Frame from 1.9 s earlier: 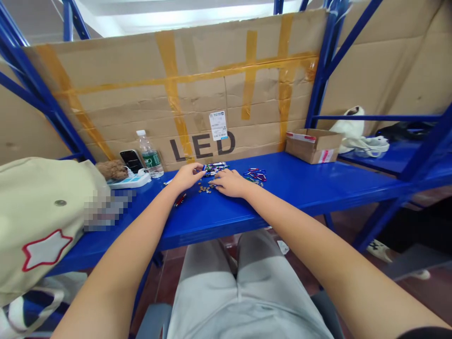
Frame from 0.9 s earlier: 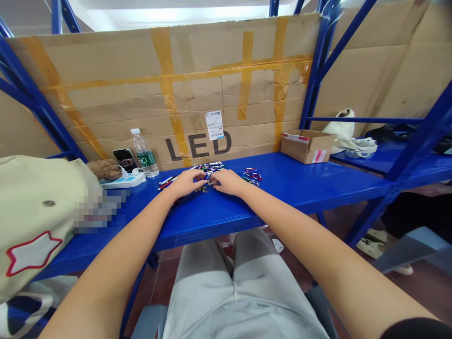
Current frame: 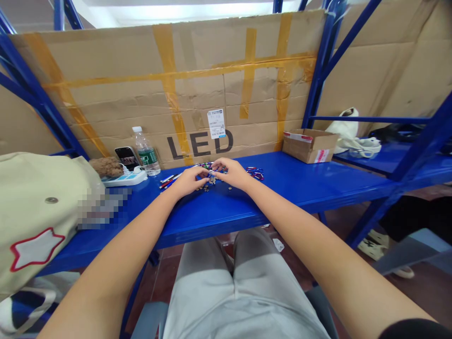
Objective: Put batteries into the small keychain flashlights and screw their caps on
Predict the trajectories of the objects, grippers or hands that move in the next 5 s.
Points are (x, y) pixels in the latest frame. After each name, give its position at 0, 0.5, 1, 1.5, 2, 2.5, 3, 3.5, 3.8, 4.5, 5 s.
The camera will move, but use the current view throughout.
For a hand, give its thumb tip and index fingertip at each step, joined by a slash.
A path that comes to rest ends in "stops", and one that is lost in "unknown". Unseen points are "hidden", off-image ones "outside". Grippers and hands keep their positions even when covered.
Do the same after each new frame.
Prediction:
right hand: (214, 172)/(212, 168) (214, 181)/(216, 181) (214, 172)/(213, 175) (215, 174)/(215, 174) (212, 187)/(210, 187) (207, 189)/(208, 189) (208, 192)/(209, 190) (211, 189)/(209, 190) (212, 191)/(211, 191) (213, 188)/(215, 189) (213, 177)/(214, 180)

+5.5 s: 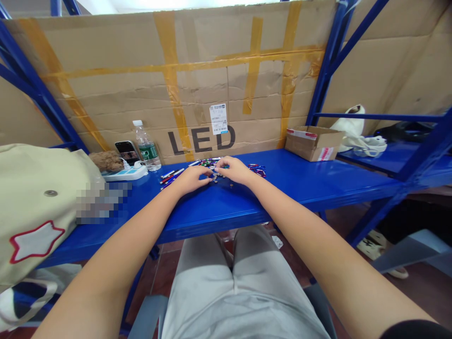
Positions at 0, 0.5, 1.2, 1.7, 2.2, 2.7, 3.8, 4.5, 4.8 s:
small keychain flashlight body: (208, 176) (206, 176) (206, 175) (208, 176) (208, 176) (205, 174) (212, 174) (215, 170) (217, 169)
left hand: (211, 179)/(213, 178) (209, 178)/(211, 175) (209, 179)/(211, 176) (210, 179)/(212, 176) (213, 179)/(215, 177) (208, 176)/(211, 173) (214, 178)/(217, 176) (216, 171)/(219, 169) (215, 171)/(218, 167)
right hand: (216, 168)/(217, 170) (228, 187)/(230, 185) (234, 178)/(234, 176) (226, 173)/(225, 174) (217, 174)/(215, 175) (243, 173)/(244, 174) (219, 171)/(221, 177) (218, 164)/(224, 175) (219, 162)/(223, 175)

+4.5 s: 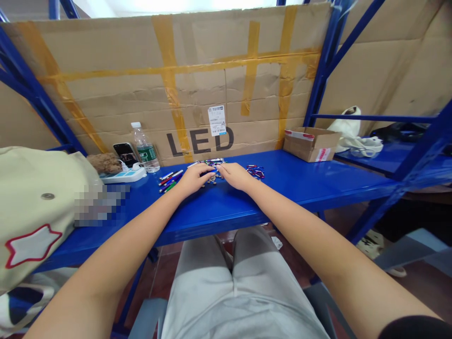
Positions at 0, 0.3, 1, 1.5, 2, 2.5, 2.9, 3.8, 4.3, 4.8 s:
small keychain flashlight body: (214, 171) (216, 170) (214, 173) (212, 172) (214, 170) (203, 167) (209, 168) (214, 173) (212, 172) (208, 159)
flashlight cap with keychain clasp: hidden hidden hidden hidden hidden (258, 170) (224, 168) (220, 172) (217, 172) (211, 161)
left hand: (215, 172)/(217, 170) (214, 172)/(217, 168) (214, 177)/(216, 174) (215, 176)/(217, 174) (216, 173)/(217, 171) (208, 169)/(208, 167) (214, 170)/(213, 174) (214, 177)/(213, 181) (216, 176)/(215, 176) (209, 162)/(208, 164)
right hand: (217, 165)/(222, 176) (217, 163)/(221, 177) (216, 170)/(218, 174) (215, 173)/(217, 175) (217, 162)/(219, 174) (259, 172)/(262, 171) (224, 169)/(225, 170) (219, 172)/(222, 172) (217, 176)/(219, 174) (237, 159)/(234, 158)

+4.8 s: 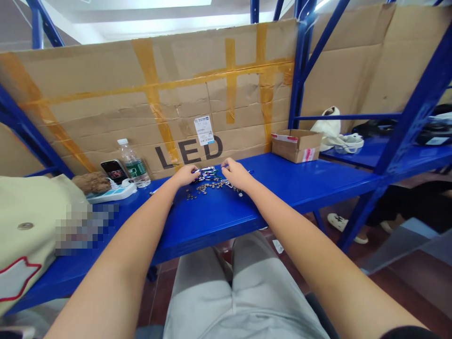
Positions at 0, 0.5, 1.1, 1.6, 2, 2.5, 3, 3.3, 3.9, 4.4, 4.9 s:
small keychain flashlight body: (198, 170) (184, 178) hidden hidden hidden hidden hidden hidden hidden hidden hidden
blue keychain flashlight body: hidden hidden (173, 185) (200, 189) stops
left hand: (199, 174)/(199, 175) (180, 174)/(180, 175) (172, 188)/(170, 189) (207, 195)/(205, 193) (208, 196)/(206, 195) (206, 195)/(209, 191) (206, 195)/(207, 192) stops
right hand: (224, 169)/(222, 168) (224, 176)/(221, 178) (221, 186)/(220, 186) (215, 180)/(214, 181) (209, 186)/(205, 186) (219, 185)/(215, 185) (219, 188)/(218, 189) (209, 185)/(207, 184) (217, 186)/(214, 185) (213, 180)/(212, 182) (207, 186)/(205, 188)

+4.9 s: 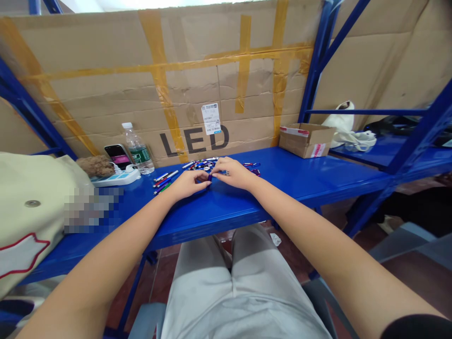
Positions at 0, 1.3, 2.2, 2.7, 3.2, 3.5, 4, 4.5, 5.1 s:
blue keychain flashlight body: (207, 178) (210, 177) (212, 178) (212, 178) (206, 169) stops
flashlight cap with keychain clasp: hidden hidden hidden hidden hidden (256, 170) (244, 159) (208, 167) (208, 168)
left hand: (212, 183)/(211, 182) (209, 183)/(212, 179) (210, 181)/(214, 178) (210, 180)/(213, 180) (206, 172)/(209, 169) (206, 173)/(207, 172) (204, 170)/(205, 168) (206, 169)/(206, 170) (207, 169)/(202, 177)
right hand: (213, 174)/(211, 176) (218, 175)/(219, 173) (218, 181)/(210, 171) (217, 181)/(223, 184) (238, 165)/(240, 164) (255, 171)/(262, 175) (245, 158)/(247, 158) (207, 166)/(212, 170) (207, 171)/(209, 177)

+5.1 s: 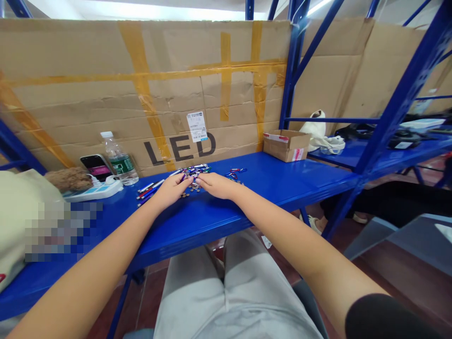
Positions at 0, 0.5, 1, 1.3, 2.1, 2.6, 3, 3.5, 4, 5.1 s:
blue keychain flashlight body: (190, 177) (194, 180) (194, 179) (194, 168) hidden hidden hidden hidden hidden hidden
small keychain flashlight body: hidden hidden hidden (147, 188) (162, 201) (193, 180) (191, 182) (193, 181) (190, 184) (185, 183)
left hand: (194, 178)/(190, 186) (199, 184)/(191, 193) (198, 183)/(193, 190) (196, 170)/(195, 172) (165, 203)/(158, 209) (200, 184)/(199, 182) (196, 185)/(195, 183) (198, 185)/(197, 185) (194, 188)/(196, 186) (191, 184)/(193, 181)
right hand: (194, 180)/(197, 186) (201, 176)/(203, 180) (198, 181)/(201, 185) (214, 165)/(214, 167) (212, 177)/(212, 178) (208, 183)/(206, 186) (206, 183)/(208, 185) (200, 178)/(198, 179) (211, 182)/(210, 181) (199, 189)/(200, 188)

